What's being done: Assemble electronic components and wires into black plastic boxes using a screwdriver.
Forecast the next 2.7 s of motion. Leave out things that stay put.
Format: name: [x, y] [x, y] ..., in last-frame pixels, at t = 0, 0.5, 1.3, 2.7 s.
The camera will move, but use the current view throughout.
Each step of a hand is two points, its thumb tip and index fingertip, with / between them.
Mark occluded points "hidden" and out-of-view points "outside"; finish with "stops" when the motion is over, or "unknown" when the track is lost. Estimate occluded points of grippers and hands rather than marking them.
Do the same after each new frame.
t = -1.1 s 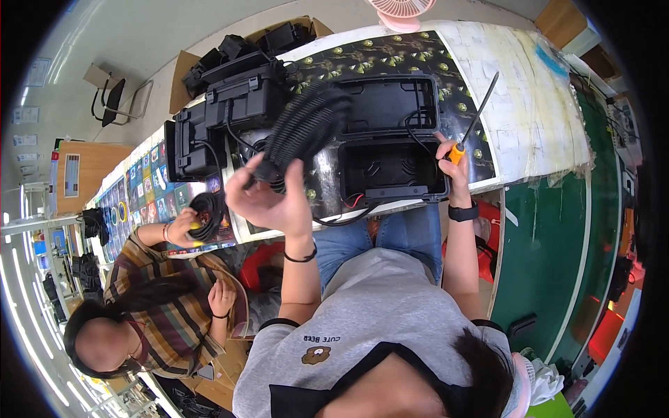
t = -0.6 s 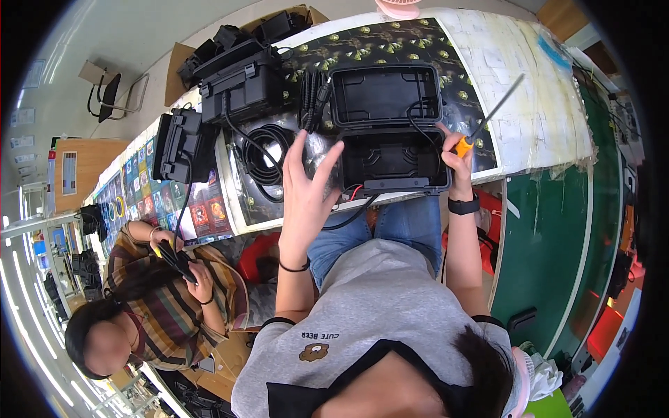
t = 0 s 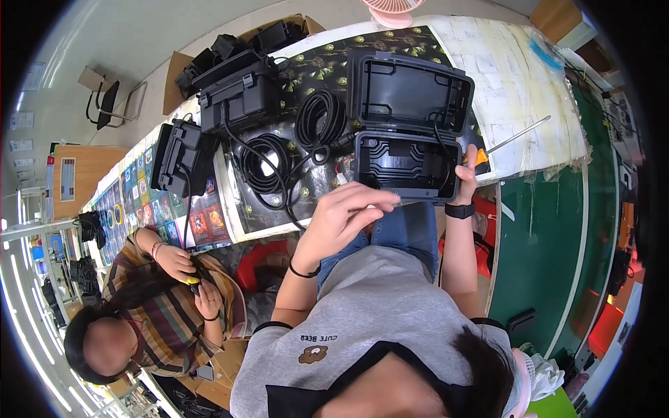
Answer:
left hand: [382, 212]/[390, 192] [334, 177]/[320, 145] [373, 202]/[388, 185] [398, 190]/[380, 157]

